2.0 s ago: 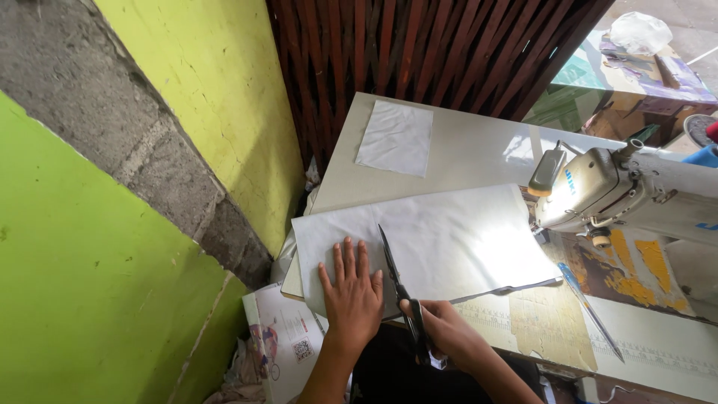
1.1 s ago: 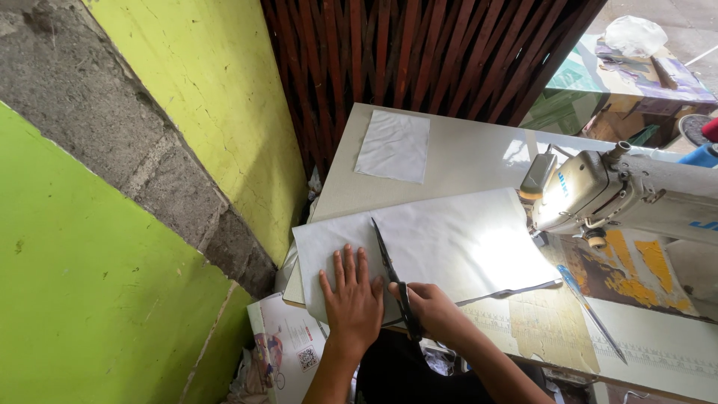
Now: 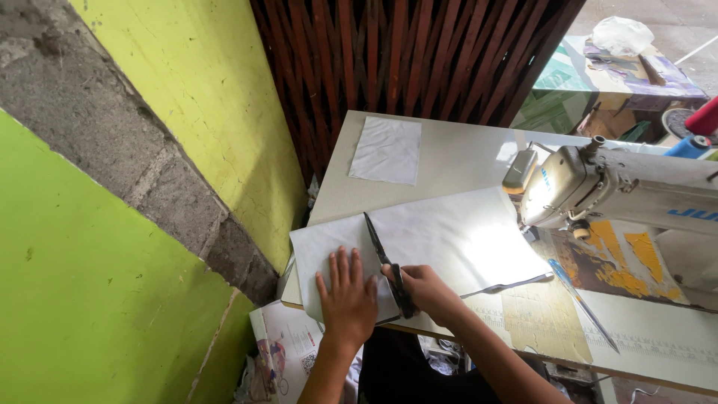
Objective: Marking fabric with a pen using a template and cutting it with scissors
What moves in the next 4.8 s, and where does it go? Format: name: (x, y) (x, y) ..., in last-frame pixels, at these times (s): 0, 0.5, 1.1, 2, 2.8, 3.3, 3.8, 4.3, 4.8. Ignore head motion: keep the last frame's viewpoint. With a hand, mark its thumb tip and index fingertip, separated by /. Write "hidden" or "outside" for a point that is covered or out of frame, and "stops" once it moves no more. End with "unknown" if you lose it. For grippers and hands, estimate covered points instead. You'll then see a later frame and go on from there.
black-handled scissors: (388, 268) (580, 379) (667, 393) (655, 310) stops
blue ballpoint pen: (583, 305) (583, 305) (583, 305) (583, 305) (583, 305) (583, 305) (583, 305) (583, 305) (567, 286)
large white fabric piece: (447, 246) (447, 246) (447, 246) (421, 266) (439, 256) (433, 251) (428, 246) (429, 248) (440, 248)
small white fabric piece: (337, 268) (308, 267) (376, 127) (399, 142) stops
left hand: (373, 274)/(352, 246) (290, 264)/(288, 265) (374, 107)/(373, 98) (408, 282)/(406, 245) (402, 244)/(406, 222) (362, 257)/(361, 237) (358, 252)/(360, 233) (356, 255)/(359, 233) (273, 240)/(274, 225)
right hand: (382, 267)/(397, 293) outside outside (663, 342)/(682, 341) (468, 292)/(469, 262) (456, 289)/(458, 259) (451, 286)/(454, 253) (457, 285)/(459, 255) (565, 307)/(565, 283)

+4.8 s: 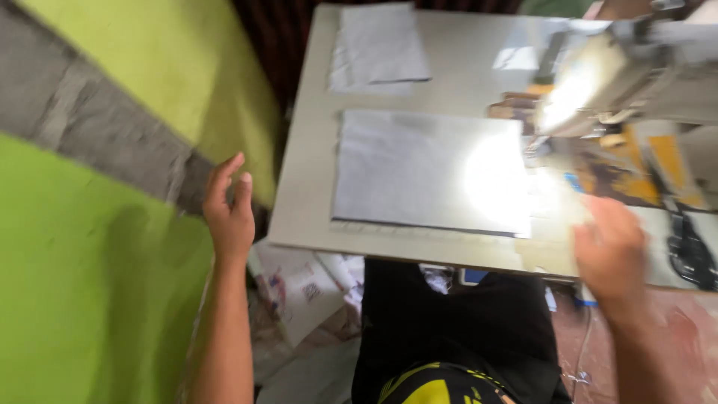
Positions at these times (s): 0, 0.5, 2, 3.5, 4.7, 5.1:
blue ballpoint pen: (583, 202) (601, 203) (528, 283) (463, 256) (456, 264) (459, 263)
printed paper calendar template: (301, 290) (293, 282) (336, 111) (359, 176) stops
left hand: (245, 179)/(244, 161) (265, 292)/(251, 291) (346, 126)/(341, 88) (362, 88)/(359, 73) (370, 90)/(368, 86) (371, 90)/(369, 87)
right hand: (581, 225)/(583, 199) (613, 226)/(616, 217) (529, 313)/(536, 305) (432, 251)/(418, 269) stops

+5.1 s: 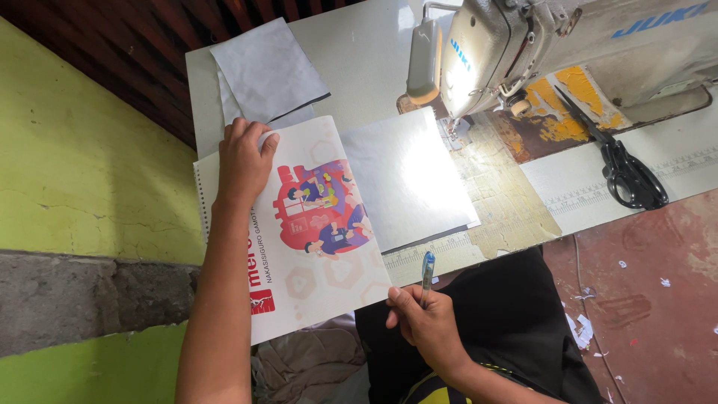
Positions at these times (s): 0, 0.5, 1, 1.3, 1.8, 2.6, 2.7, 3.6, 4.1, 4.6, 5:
blue ballpoint pen: (425, 285) (425, 285) (426, 287) (424, 288) (421, 290) (496, 252) (437, 198) (368, 139) (391, 192) (450, 285) (562, 176)
left hand: (273, 138)/(270, 134) (292, 142)/(283, 127) (352, 198)/(338, 158) (352, 198)/(338, 158) (352, 199)/(339, 159) (355, 198)/(341, 161) (357, 197)/(342, 160) (361, 197)/(343, 153) (360, 196)/(343, 153) (360, 198)/(343, 152) (326, 193)/(306, 154)
right hand: (393, 288)/(390, 310) (393, 288)/(389, 314) (393, 289)/(390, 312) (392, 289)/(389, 314) (391, 289)/(388, 312) (450, 225)/(443, 212) (407, 189)/(412, 178) (358, 139)/(354, 134) (371, 191)/(372, 189) (426, 282)/(422, 289) (563, 202)/(566, 175)

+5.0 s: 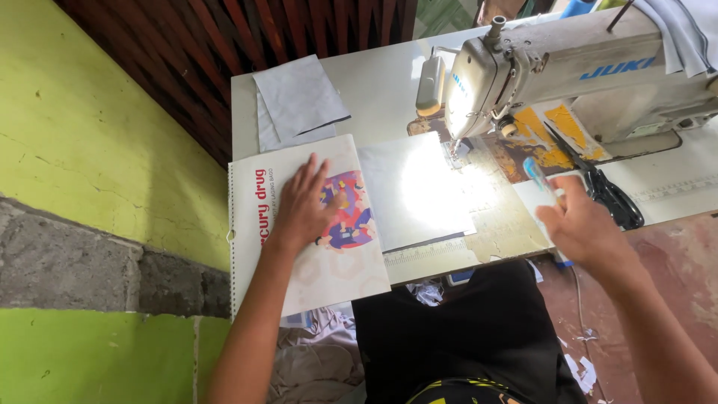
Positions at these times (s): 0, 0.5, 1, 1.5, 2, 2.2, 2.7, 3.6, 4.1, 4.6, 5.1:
black-handled scissors: (592, 175) (592, 175) (587, 173) (615, 195) (493, 331) (454, 344) (423, 327) (417, 313) (407, 296) (400, 287) (393, 278)
blue ballpoint pen: (545, 189) (545, 189) (538, 203) stops
printed paper calendar template: (305, 227) (276, 307) (287, 353) stops
large white fabric piece: (406, 193) (406, 193) (406, 193) (368, 218) (364, 220) (339, 213) stops
left hand: (341, 194)/(326, 161) (263, 268)/(243, 239) (227, 294)/(215, 275) (342, 267)/(324, 236) (361, 256)/(342, 226) (361, 253)/(341, 224) (355, 251)/(335, 222) stops
right hand: (547, 210)/(551, 191) (563, 201)/(550, 191) (613, 201)/(609, 181) (619, 227)/(645, 233) (505, 304)/(517, 325) (460, 323)/(475, 341) (438, 362)/(459, 369) (430, 345)/(448, 354) (420, 325)/(440, 335) (409, 309)/(429, 323) (397, 297)/(421, 310)

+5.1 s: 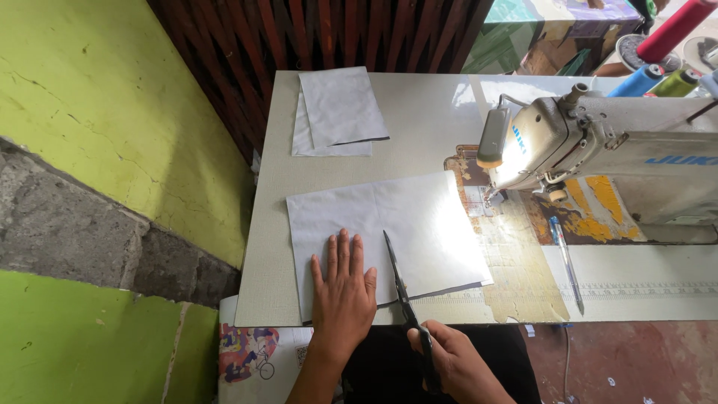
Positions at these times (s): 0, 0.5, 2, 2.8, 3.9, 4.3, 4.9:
black-handled scissors: (408, 310) (404, 288) (391, 250) (428, 274) (616, 266) (618, 266) (608, 245)
large white fabric piece: (386, 244) (386, 244) (386, 244) (386, 244) (386, 244) (386, 244) (433, 236)
small white fabric piece: hidden hidden (338, 248) (338, 248) (257, 222) (332, 79) (354, 118)
left hand: (375, 270)/(356, 235) (376, 269)/(357, 234) (374, 267)/(355, 234) (371, 266)/(352, 232) (240, 192)/(236, 173) (304, 39)/(305, 20) (423, 239)/(407, 200)
right hand: (409, 331)/(431, 351) (402, 300)/(418, 323) (385, 255)/(403, 279) (433, 298)/(452, 320) (632, 282)/(620, 290) (632, 278)/(622, 294) (615, 272)/(625, 274)

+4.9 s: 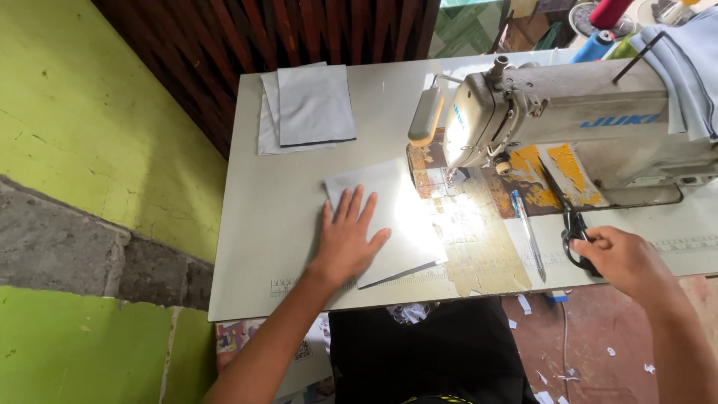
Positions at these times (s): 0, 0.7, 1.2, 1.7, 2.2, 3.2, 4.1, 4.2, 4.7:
printed paper calendar template: (275, 357) (275, 357) (275, 357) (267, 345) (251, 348) (254, 273) (185, 266) (186, 264) (189, 261)
large white fabric piece: (381, 222) (346, 230) (346, 230) (346, 230) (346, 230) (346, 230) (317, 222) stops
left hand: (387, 226)/(371, 191) (286, 247)/(271, 216) outside (271, 369)/(230, 374) (229, 370)/(228, 373) (304, 289)/(300, 274) (188, 278)/(188, 258) stops
right hand: (576, 242)/(589, 243) (554, 245)/(553, 238) (430, 271)/(426, 261) (414, 263)/(419, 257) (403, 265)/(407, 260) (361, 290)/(347, 274) (316, 264)/(309, 237) stops

